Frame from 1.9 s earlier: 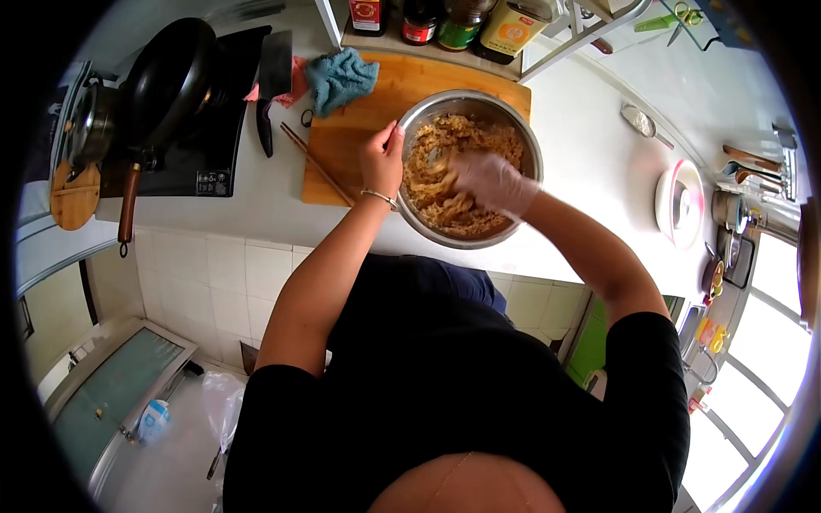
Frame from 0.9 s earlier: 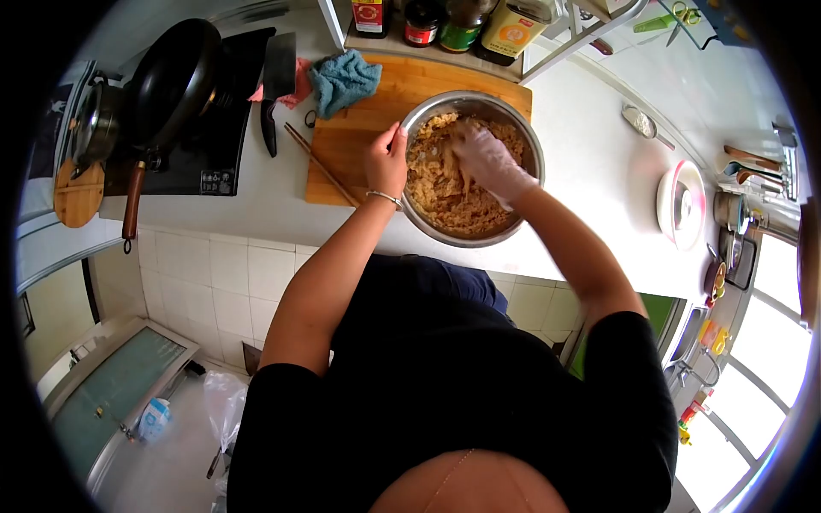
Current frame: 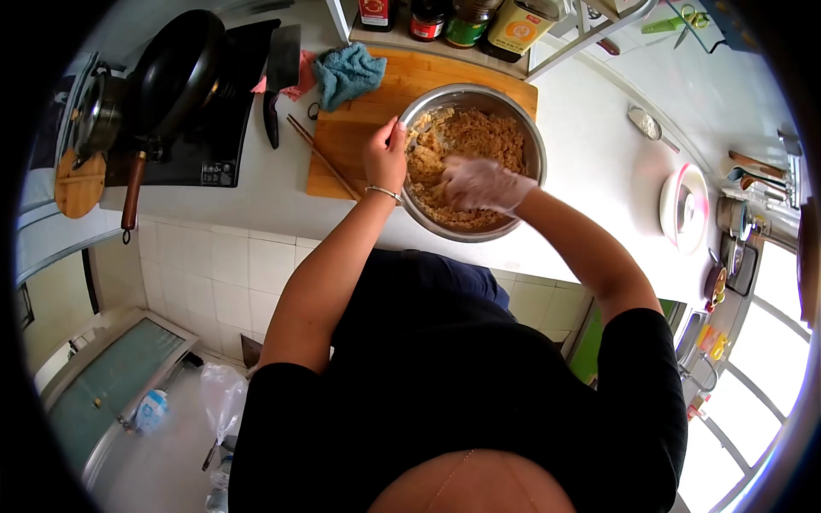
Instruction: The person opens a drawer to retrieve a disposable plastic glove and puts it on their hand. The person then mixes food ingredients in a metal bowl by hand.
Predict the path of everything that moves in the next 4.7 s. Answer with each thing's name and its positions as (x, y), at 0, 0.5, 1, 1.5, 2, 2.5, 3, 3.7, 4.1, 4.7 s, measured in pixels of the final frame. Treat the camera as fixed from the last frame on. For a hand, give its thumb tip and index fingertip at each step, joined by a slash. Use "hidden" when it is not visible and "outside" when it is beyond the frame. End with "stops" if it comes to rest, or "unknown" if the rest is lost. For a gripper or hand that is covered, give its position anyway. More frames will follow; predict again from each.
left hand: (402, 121)/(398, 117) (402, 121)/(398, 117) (402, 120)/(398, 116) (401, 121)/(397, 116) (398, 122)/(396, 118) (395, 145)/(394, 141) (425, 111)/(422, 102) (421, 129)/(411, 109) (409, 125)/(407, 111) (410, 127)/(408, 115)
right hand: (448, 194)/(444, 189) (435, 191)/(429, 182) (462, 176)/(447, 159) (444, 186)/(433, 177) (438, 180)/(432, 180) (471, 132)/(469, 130) (443, 169)/(443, 154) (438, 182)/(436, 169) (436, 192)/(433, 177) (441, 190)/(437, 185)

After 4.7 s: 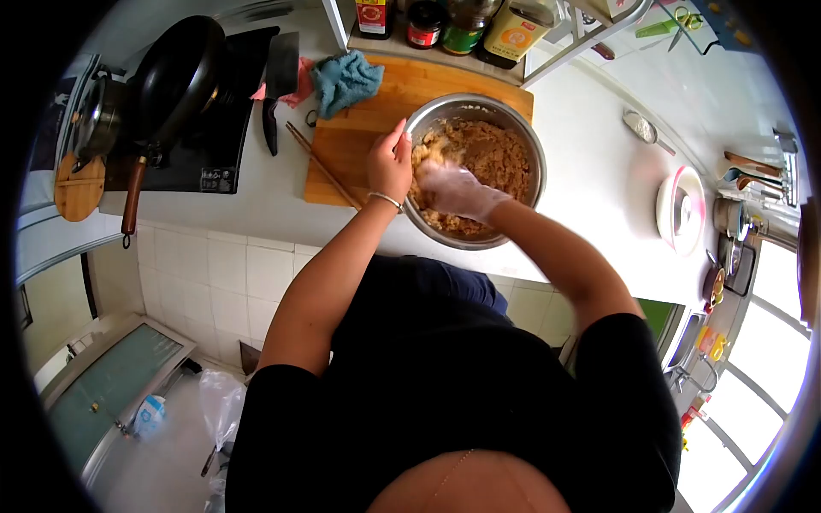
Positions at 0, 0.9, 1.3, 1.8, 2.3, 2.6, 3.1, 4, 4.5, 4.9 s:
left hand: (407, 134)/(405, 122) (406, 133)/(403, 121) (405, 135)/(403, 122) (405, 136)/(402, 124) (394, 119)/(395, 116) (411, 117)/(408, 114) (411, 120)/(407, 119) stops
right hand: (439, 197)/(434, 192) (427, 196)/(421, 188) (447, 202)/(440, 192) (447, 171)/(442, 155) (477, 179)/(471, 144) (444, 136)/(444, 129) (488, 154)/(488, 143) (457, 176)/(443, 161) (448, 190)/(434, 181) (462, 180)/(458, 169)

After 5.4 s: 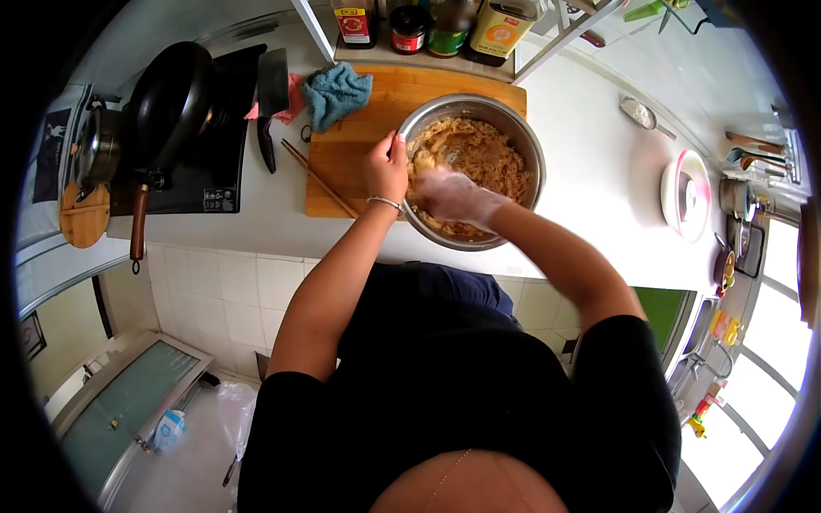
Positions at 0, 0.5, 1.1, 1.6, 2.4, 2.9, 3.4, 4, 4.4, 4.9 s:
left hand: (400, 134)/(397, 132) (400, 133)/(397, 130) (389, 146)/(399, 153) (411, 129)/(407, 125) stops
right hand: (439, 196)/(430, 194) (440, 168)/(439, 169) (477, 156)/(475, 150) (448, 180)/(445, 147) (447, 203)/(447, 190) (424, 190)/(428, 188) (476, 185)/(463, 178) (445, 190)/(440, 189) (467, 186)/(476, 167) (481, 205)/(492, 199)

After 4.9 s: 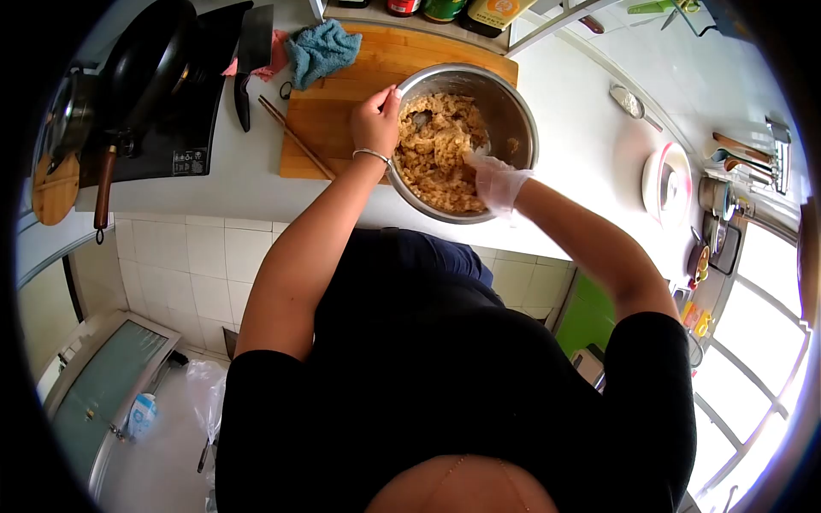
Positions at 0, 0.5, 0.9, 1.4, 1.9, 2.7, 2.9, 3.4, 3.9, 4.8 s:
right hand: (465, 172)/(476, 167) (470, 184)/(464, 190) (447, 161)/(426, 148) (436, 192)/(420, 183) (419, 128)/(436, 95) (422, 144)/(425, 132) (421, 161)/(419, 160) (420, 147)/(408, 142) (436, 132)/(415, 109) (439, 145)/(428, 131)

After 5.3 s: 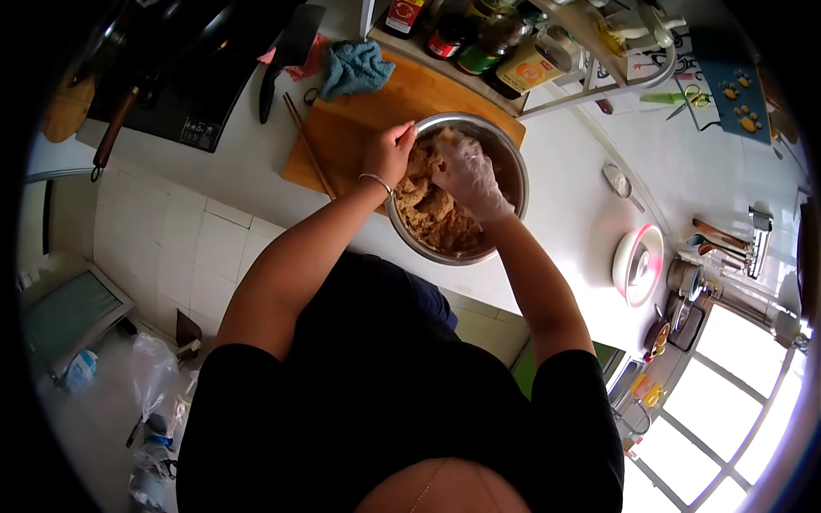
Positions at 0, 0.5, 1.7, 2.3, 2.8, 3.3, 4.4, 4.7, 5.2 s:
left hand: (417, 128)/(413, 123) (413, 123)/(408, 119) (411, 132)/(404, 123) (412, 134)/(406, 126) (412, 132)/(406, 122) (411, 133)/(407, 122) (407, 137)/(403, 127) (386, 155)/(389, 161) (418, 127)/(415, 121)
right hand: (436, 175)/(443, 146) (409, 178)/(415, 165) (442, 175)/(449, 158) (432, 234)/(429, 211) (409, 183)/(408, 159) (435, 214)/(434, 207) (424, 178)/(415, 164) (464, 202)/(469, 173) (450, 182)/(444, 167)

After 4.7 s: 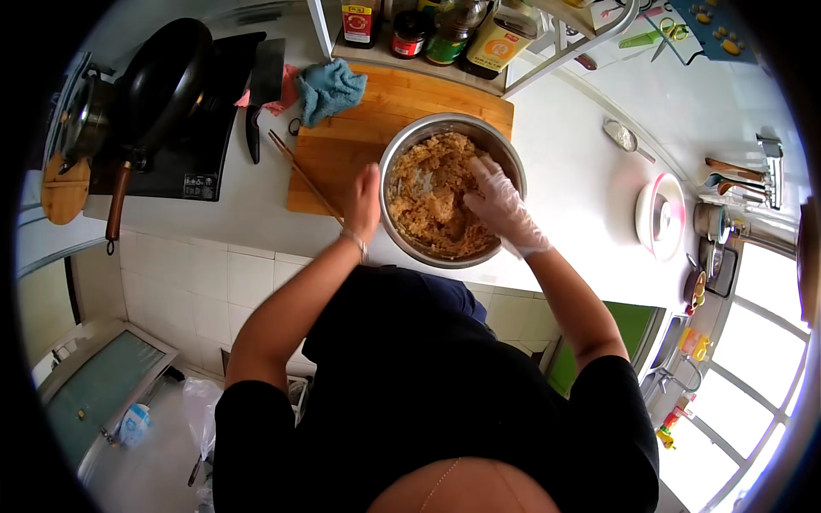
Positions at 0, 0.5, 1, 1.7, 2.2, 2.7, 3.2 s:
stainless steel mixing bowl: (452, 190) (451, 185) (452, 181) (462, 183) (453, 163) (455, 166) (446, 161)
brown minced meat mixture: (440, 194) (445, 195) (447, 188) (447, 187) (440, 168) (430, 169) (422, 170)
left hand: (375, 167)/(382, 171) (400, 133)/(396, 126) (399, 130)/(397, 125) (417, 149)/(407, 155) (404, 141)/(396, 151) (404, 138)/(395, 148) (391, 126)/(385, 120)
right hand: (463, 194)/(461, 165) (447, 177)/(439, 164) (436, 211)/(430, 205) (456, 177)/(456, 179) (466, 177)/(457, 177) (441, 113)/(438, 113) (429, 163)/(437, 154)

